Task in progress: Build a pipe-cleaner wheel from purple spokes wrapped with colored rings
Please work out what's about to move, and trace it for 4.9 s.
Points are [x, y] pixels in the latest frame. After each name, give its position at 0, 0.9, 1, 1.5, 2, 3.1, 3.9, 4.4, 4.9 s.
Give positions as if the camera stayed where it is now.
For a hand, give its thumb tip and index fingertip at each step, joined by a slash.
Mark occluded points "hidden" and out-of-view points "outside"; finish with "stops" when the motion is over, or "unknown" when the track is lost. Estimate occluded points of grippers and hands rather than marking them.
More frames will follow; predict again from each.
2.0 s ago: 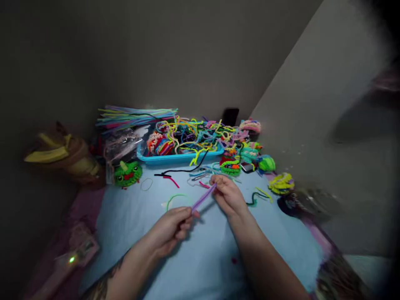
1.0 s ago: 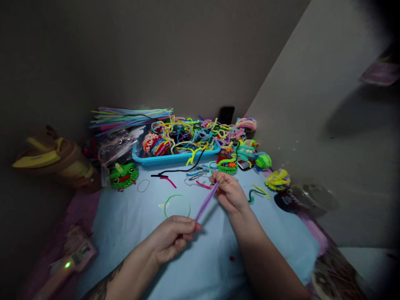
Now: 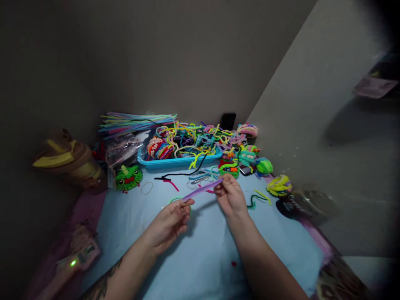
bunch of purple pipe cleaners: [202, 189] [164, 208] [167, 211] [169, 214] [167, 217] [169, 218] [167, 216] [167, 219] [164, 215]
metal scissor-handled cutters: [198, 182] [198, 182] [198, 182] [198, 182] [196, 182] [223, 158] [184, 195] [188, 195] [175, 185]
left hand: [185, 208]/[193, 205] [163, 190]/[163, 191] [166, 191]/[167, 193] [171, 191]/[172, 198] [168, 191]/[170, 199] [167, 193]/[171, 199] [178, 198]/[181, 203] [178, 198]/[179, 205] [173, 194]/[173, 201]
right hand: [224, 177]/[225, 180] [189, 204]/[188, 206] [199, 194]/[196, 197] [210, 182]/[206, 182] [210, 181]/[208, 180] [248, 132]/[241, 141] [216, 170]/[207, 181] [208, 178]/[209, 177] [269, 201]/[265, 197]

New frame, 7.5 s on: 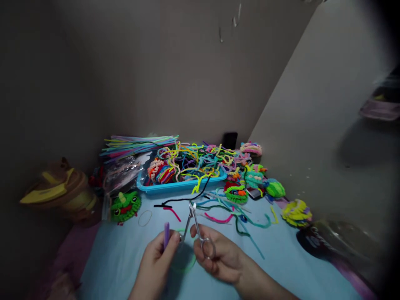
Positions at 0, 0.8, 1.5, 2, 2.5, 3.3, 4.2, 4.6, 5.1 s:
bunch of purple pipe cleaners: [166, 238] [174, 235] [173, 226] [166, 256] [171, 263] [171, 262] [179, 244] [181, 242] [178, 239]
metal scissor-handled cutters: [194, 223] [203, 225] [190, 245] [191, 253] [195, 256] [193, 256] [192, 255] [193, 252] [189, 251]
left hand: [178, 233]/[178, 247] [182, 241]/[181, 229] [176, 228]/[179, 241] [177, 232]/[181, 239] [180, 237]/[185, 246] [180, 234]/[185, 224] [181, 248]/[188, 238] [183, 248]/[188, 245] [180, 244]/[185, 241]
right hand: [200, 253]/[192, 233] [197, 249]/[194, 240] [203, 265]/[198, 281] [221, 284]/outside [224, 284]/outside [218, 272]/outside [213, 287]/[184, 283] [222, 273]/[191, 285] [212, 270]/[193, 285]

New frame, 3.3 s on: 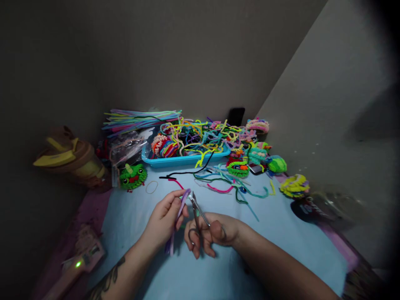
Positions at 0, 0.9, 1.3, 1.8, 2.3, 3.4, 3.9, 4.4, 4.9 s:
bunch of purple pipe cleaners: [177, 218] [184, 206] [186, 204] [183, 202] [190, 208] [175, 221] [185, 202] [182, 199] [189, 205]
metal scissor-handled cutters: [197, 214] [196, 213] [196, 212] [193, 211] [211, 191] [196, 217] [199, 207] [197, 215] [197, 212]
left hand: [185, 197]/[189, 191] [186, 209]/[192, 201] [187, 208]/[192, 206] [184, 205]/[189, 204] [189, 212]/[195, 208] [186, 198]/[185, 205] [189, 204]/[189, 207] [187, 200]/[186, 203] [190, 207]/[192, 209]
right hand: [220, 224]/[197, 246] [214, 235]/[189, 234] [222, 225]/[194, 235] [214, 223]/[196, 235] [217, 199]/[211, 214] [217, 231]/[191, 253] [217, 218]/[191, 233] [218, 234]/[192, 247] [219, 224]/[188, 236]

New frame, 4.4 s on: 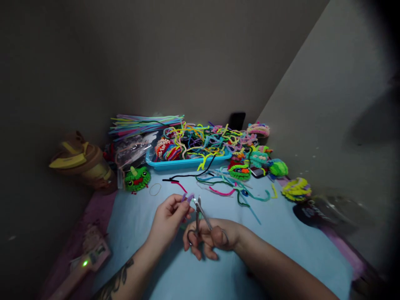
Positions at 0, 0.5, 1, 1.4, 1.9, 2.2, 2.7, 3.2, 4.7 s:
bunch of purple pipe cleaners: [185, 201] [192, 206] [189, 205] [187, 204] [180, 198] [179, 197] [191, 217] [182, 224] [191, 219]
metal scissor-handled cutters: [200, 216] [200, 213] [198, 211] [198, 210] [232, 180] [219, 184] [196, 222] [209, 179] [200, 190]
left hand: [190, 201]/[189, 205] [193, 208]/[194, 210] [189, 208]/[191, 209] [187, 206]/[189, 208] [183, 201]/[183, 202] [185, 201]/[184, 199] [203, 218]/[200, 231] [186, 197]/[193, 193] [191, 204]/[193, 202]
right hand: [220, 233]/[195, 247] [221, 225]/[191, 237] [223, 216]/[195, 236] [216, 221]/[197, 238] [231, 184]/[214, 185] [208, 195]/[210, 201] [196, 255]/[197, 246] [216, 190]/[216, 194] [192, 211]/[194, 211]

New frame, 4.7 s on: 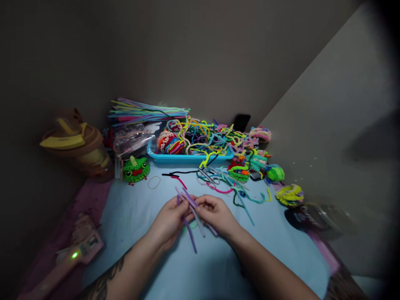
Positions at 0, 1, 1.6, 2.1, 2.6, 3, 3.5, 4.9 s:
bunch of purple pipe cleaners: [193, 216] [188, 226] [195, 217] [201, 211] [209, 202] [205, 210] [214, 201] [197, 200]
light purple pipe cleaner: hidden hidden [190, 246] [194, 243] [202, 226] [199, 232] [215, 232] [207, 261]
left hand: [194, 200]/[195, 199] [204, 208]/[204, 214] [182, 194]/[192, 189] [207, 213]/[202, 200] [199, 213]/[197, 218] [202, 219]/[203, 216] [195, 204]/[194, 203] [203, 209]/[197, 207]
right hand: [194, 208]/[195, 208] [197, 201]/[193, 199] [195, 209]/[194, 209] [199, 201]/[202, 208] [211, 190]/[214, 195] [207, 195]/[210, 199] [214, 194]/[217, 198] [201, 203]/[202, 204]

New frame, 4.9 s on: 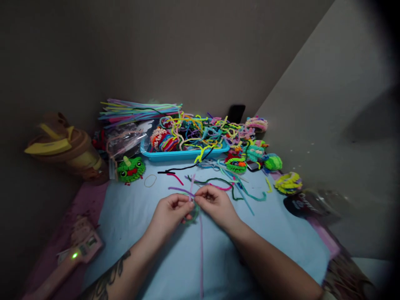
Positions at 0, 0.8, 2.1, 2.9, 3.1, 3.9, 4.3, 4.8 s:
bunch of purple pipe cleaners: [191, 196] [191, 199] [194, 200] [192, 201] [177, 189] [170, 186] [179, 190] [182, 192]
light purple pipe cleaner: [202, 254] [202, 254] [202, 254] [202, 254] [202, 254] [201, 258] [216, 177] [194, 196]
left hand: [197, 203]/[192, 203] [192, 202]/[192, 206] [198, 205]/[195, 207] [194, 202]/[190, 209] [179, 188]/[177, 193] [174, 184]/[172, 190] [180, 189]/[178, 195] [182, 193]/[182, 195]
right hand: [195, 198]/[196, 199] [194, 202]/[193, 199] [195, 205]/[197, 198] [194, 204]/[195, 194] [209, 191]/[210, 193] [199, 246]/[202, 250] [211, 186]/[215, 184] [196, 201]/[196, 199]

